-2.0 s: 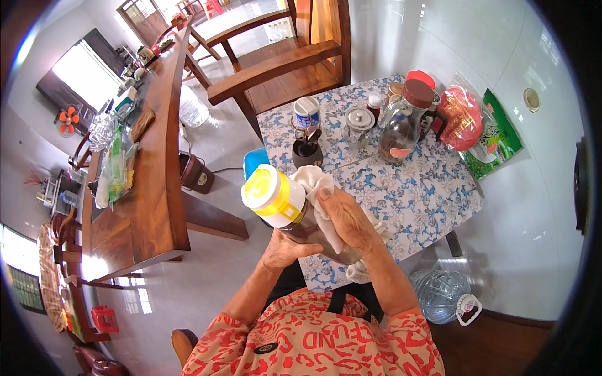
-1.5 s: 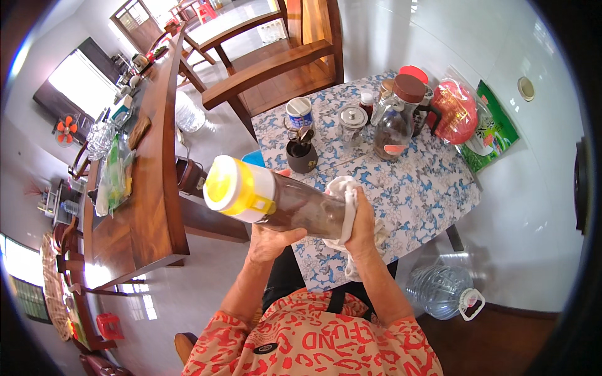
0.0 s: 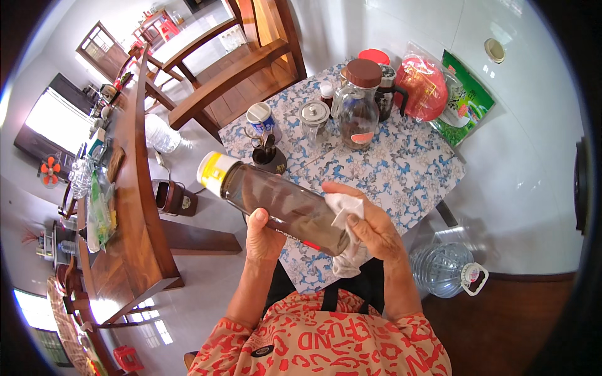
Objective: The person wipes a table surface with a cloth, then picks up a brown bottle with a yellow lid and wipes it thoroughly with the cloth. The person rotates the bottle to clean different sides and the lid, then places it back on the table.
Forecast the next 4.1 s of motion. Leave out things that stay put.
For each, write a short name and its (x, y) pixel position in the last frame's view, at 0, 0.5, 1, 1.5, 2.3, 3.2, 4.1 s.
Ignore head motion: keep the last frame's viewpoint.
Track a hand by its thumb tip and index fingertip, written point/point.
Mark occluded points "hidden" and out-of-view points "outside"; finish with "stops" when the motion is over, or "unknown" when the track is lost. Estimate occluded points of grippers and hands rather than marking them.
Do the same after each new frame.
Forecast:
brown bottle with yellow and white lid: (277, 205) (284, 203) (294, 214) (288, 206) (295, 210) (313, 230) (312, 227)
white wiping cloth: (347, 218) (325, 225) (346, 240) (301, 239) (310, 245) (337, 223) (333, 216)
left hand: (263, 211)/(268, 176) (263, 202)/(278, 177) (265, 211)/(287, 183) (270, 216)/(299, 197) (280, 222)/(298, 197) (299, 237)/(313, 206) (289, 226)/(314, 197)
right hand: (347, 216)/(333, 191) (324, 244)/(326, 212) (335, 225)/(322, 195) (314, 256)/(299, 227) (325, 259)/(312, 241) (328, 205)/(322, 188) (330, 207)/(325, 186)

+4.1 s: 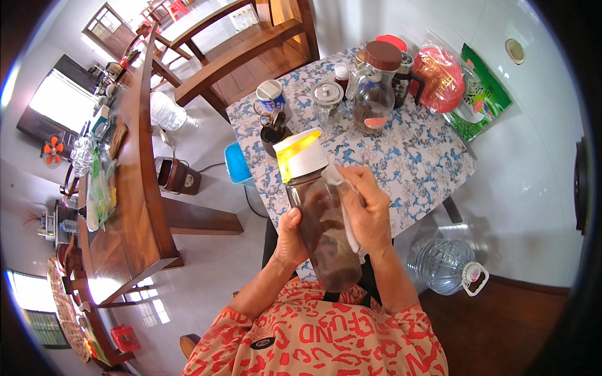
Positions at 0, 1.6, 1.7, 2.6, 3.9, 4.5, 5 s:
brown bottle with yellow and white lid: (320, 211) (301, 209) (301, 209) (310, 214) (318, 218) stops
white wiping cloth: (342, 202) (332, 207) (332, 207) (332, 198) (334, 191) (329, 186) (312, 187)
left hand: (296, 210)/(322, 180) (271, 211)/(296, 174) (271, 211)/(295, 174) (280, 212)/(309, 182) (318, 232)/(311, 191) (334, 234)/(307, 188) (344, 231)/(303, 184)
right hand: (339, 191)/(336, 170) (330, 213)/(323, 182) (330, 212)/(324, 181) (327, 186)/(320, 167) (333, 193)/(331, 166) (336, 200)/(329, 170) (327, 204)/(315, 179)

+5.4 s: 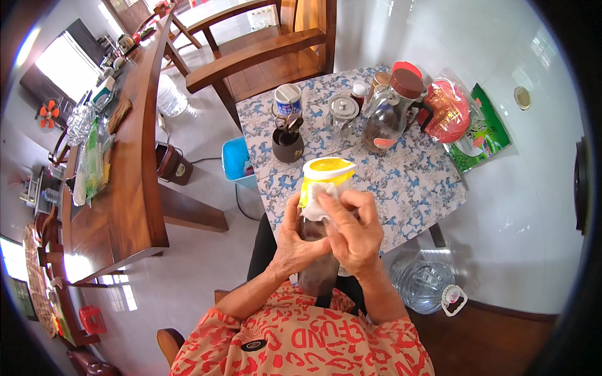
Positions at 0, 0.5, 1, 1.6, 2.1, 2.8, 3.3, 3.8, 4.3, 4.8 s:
brown bottle with yellow and white lid: (315, 228) (318, 238) (319, 240) (316, 238) (313, 230) (308, 229) (313, 231) (289, 216) (283, 215) (280, 212)
white wiping cloth: (318, 202) (347, 209) (347, 211) (327, 219) (336, 209) (330, 206) (333, 201) (310, 232) (307, 237) (327, 224)
left hand: (339, 239)/(313, 190) (309, 247)/(322, 209) (306, 242)/(326, 217) (303, 231)/(310, 200) (295, 224)/(313, 200) (285, 222)/(308, 198) (301, 237)/(315, 201) (270, 219)/(294, 183) (266, 223)/(296, 183) (241, 206)/(272, 168)
right hand: (335, 215)/(330, 191) (347, 199)/(347, 183) (346, 202)/(347, 185) (336, 224)/(336, 208) (338, 220)/(339, 199) (332, 222)/(332, 197) (335, 210)/(332, 193) (319, 247)/(316, 216) (320, 250)/(315, 221) (334, 243)/(331, 220)

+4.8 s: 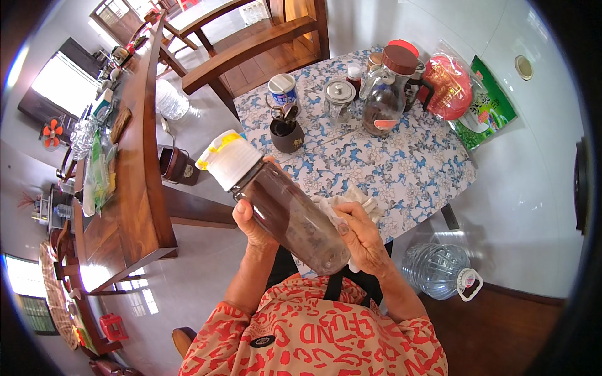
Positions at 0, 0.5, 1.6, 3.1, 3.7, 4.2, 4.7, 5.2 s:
brown bottle with yellow and white lid: (278, 203) (276, 197) (274, 203) (293, 218) (265, 193) (270, 188) (264, 179) (272, 182)
white wiping cloth: (329, 212) (342, 217) (299, 218) (325, 208) (333, 222) (346, 192) (325, 196) (323, 196)
left hand: (237, 201)/(268, 160) (228, 197)/(252, 156) (253, 219)/(282, 181) (257, 232)/(292, 179) (211, 189)/(250, 153) (219, 186)/(253, 153) (220, 172)/(242, 158) (232, 172)/(255, 159)
right hand: (338, 231)/(333, 208) (348, 219)/(337, 203) (310, 235)/(300, 208) (320, 194)/(309, 183) (332, 201)/(315, 199) (349, 200)/(342, 178) (316, 218)/(323, 189) (314, 210)/(318, 185)

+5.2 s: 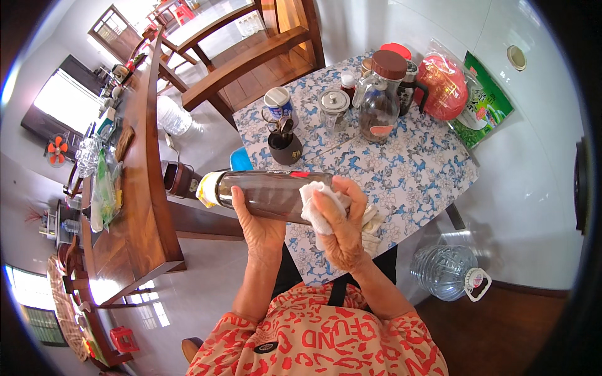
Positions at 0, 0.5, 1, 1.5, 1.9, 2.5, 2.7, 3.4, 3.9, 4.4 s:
brown bottle with yellow and white lid: (270, 196) (275, 200) (271, 202) (269, 202) (270, 201) (271, 197) (271, 197) (262, 195) (259, 191) (249, 192)
white wiping cloth: (318, 207) (342, 210) (349, 230) (341, 239) (341, 238) (328, 214) (320, 228) (328, 209) (327, 234) (327, 239)
left hand: (231, 188)/(253, 174) (239, 190)/(259, 175) (238, 198)/(265, 178) (246, 201)/(262, 177) (245, 201)/(263, 176) (235, 190)/(254, 175) (234, 189)/(255, 175) (226, 187)/(242, 175) (224, 189)/(240, 173) (237, 197)/(223, 177)
right hand: (311, 221)/(312, 197) (357, 187)/(340, 178) (334, 224)/(338, 202) (335, 227)/(331, 219) (343, 223)/(331, 212) (326, 226)/(329, 208) (318, 237)/(321, 220) (328, 213)/(329, 203) (331, 207)/(318, 199) (333, 214)/(330, 197)

